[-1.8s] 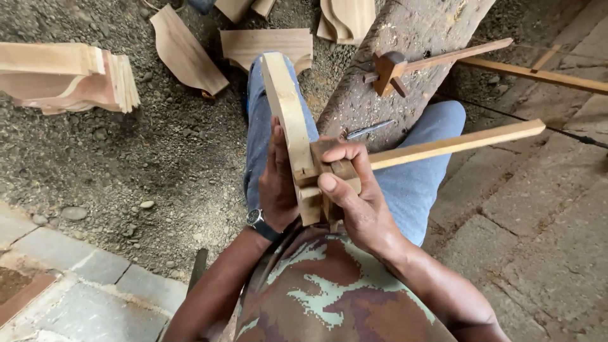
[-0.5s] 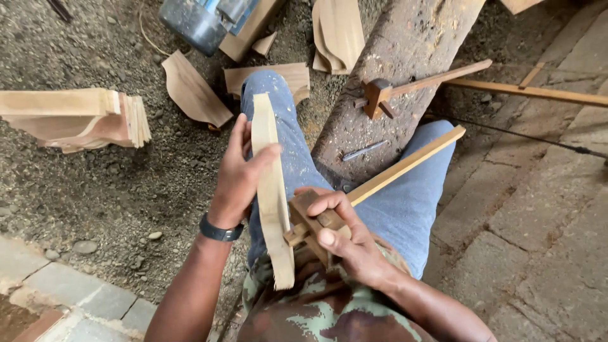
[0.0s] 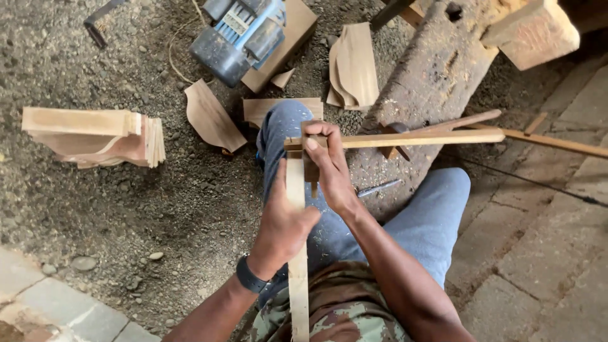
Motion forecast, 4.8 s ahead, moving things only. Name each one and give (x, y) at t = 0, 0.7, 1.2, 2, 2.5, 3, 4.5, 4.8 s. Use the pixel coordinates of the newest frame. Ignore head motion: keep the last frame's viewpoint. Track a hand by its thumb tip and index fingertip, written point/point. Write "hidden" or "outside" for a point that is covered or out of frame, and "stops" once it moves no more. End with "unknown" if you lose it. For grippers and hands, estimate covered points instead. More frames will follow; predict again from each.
pale curved wooden board with slot: (296, 242) (296, 223) (290, 200) (284, 133) (282, 135) (294, 151) (306, 176) (307, 177)
marking gauge with light wooden beam: (366, 142) (355, 142) (379, 96) (404, 138) (382, 149) (376, 100) (398, 241) (396, 241)
left hand: (315, 213)/(290, 151) (312, 206)/(285, 153) (305, 216)/(279, 146) (321, 170)/(266, 124) (313, 188)/(260, 136) (308, 220)/(277, 168) (313, 223)/(302, 207) (312, 223)/(307, 211)
right hand: (312, 140)/(311, 130) (303, 150)/(308, 138) (314, 96)/(322, 86) (323, 99)/(311, 88) (309, 111)/(309, 102) (299, 69)/(306, 42) (357, 257)/(340, 224) (349, 258)/(344, 237)

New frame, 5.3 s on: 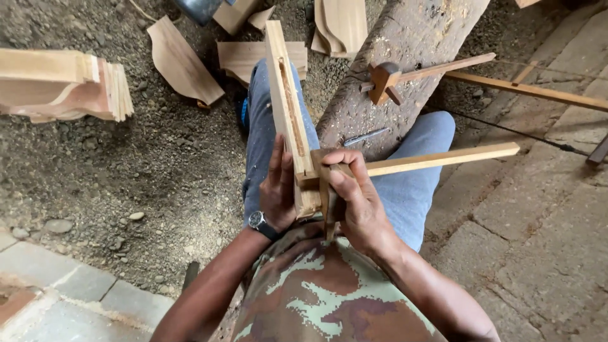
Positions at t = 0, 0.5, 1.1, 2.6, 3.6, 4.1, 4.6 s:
pale curved wooden board with slot: (290, 114) (276, 123) (220, 118) (278, 148) (296, 146) (307, 146) (270, 79)
marking gauge with light wooden beam: (380, 168) (426, 136) (399, 151) (394, 152) stops
marking gauge with dark brown head: (413, 76) (413, 76) (413, 76) (369, 37) (382, 84) (397, 31) outside
left hand: (298, 172)/(289, 156) (292, 169)/(268, 147) (188, 115)/(152, 53) (296, 165)/(253, 81) (310, 185)/(276, 109) (323, 220)/(292, 148) (299, 152)/(247, 77)
right hand: (337, 174)/(329, 160) (365, 146)/(371, 125) (356, 154)/(366, 149) (320, 82)/(324, 33) (308, 97)/(306, 82) (316, 23)/outside (265, 77)/outside

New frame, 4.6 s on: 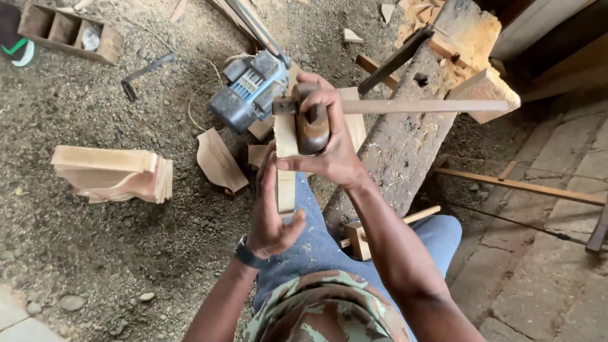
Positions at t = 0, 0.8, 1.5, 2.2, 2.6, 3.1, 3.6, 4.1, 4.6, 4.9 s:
pale curved wooden board with slot: (286, 161) (284, 155) (291, 157) (306, 156) (308, 187) (292, 192) (282, 199) (283, 182) stops
marking gauge with dark brown head: (366, 106) (346, 112) (356, 124) (366, 105) (372, 140) (387, 197) (390, 240) (358, 212) (365, 219) (365, 219)
left hand: (303, 209)/(273, 160) (267, 137)/(262, 108) (285, 138)/(273, 108) (307, 166)/(291, 128) (327, 221)/(303, 142) (322, 240)/(302, 184) (282, 216)/(332, 225) (279, 196)/(313, 210) (284, 199)/(302, 207) (285, 194)/(298, 203)
right hand: (283, 159)/(303, 107) (290, 119)/(294, 99) (310, 115)/(299, 114) (309, 92)/(316, 95) (316, 149)/(325, 139) (309, 220)/(339, 176) (307, 267)/(327, 235) (332, 209)/(309, 203) (308, 240)/(308, 227) (307, 236)/(309, 231)

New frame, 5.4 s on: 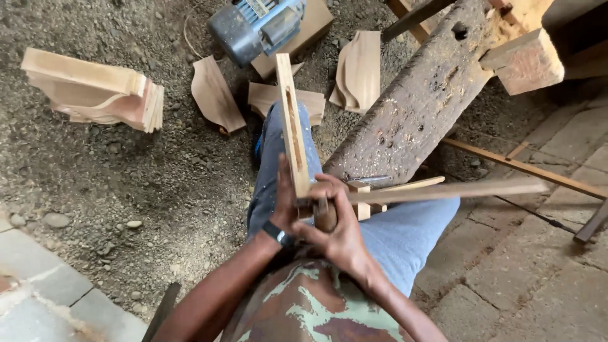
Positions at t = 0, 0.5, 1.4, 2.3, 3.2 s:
pale curved wooden board with slot: (293, 131) (299, 192) (299, 204) (305, 196) (310, 108)
marking gauge with dark brown head: (385, 197) (400, 102) (378, 103) (380, 81) (420, 64)
left hand: (282, 164)/(309, 168) (277, 216)/(298, 209) (289, 89)/(296, 106) (296, 87)/(309, 98) (322, 107)/(297, 10)
right hand: (294, 225)/(314, 197) (332, 106)/(349, 76) (321, 96)/(317, 80) (323, 68)/(331, 68) (357, 70)/(352, 48)

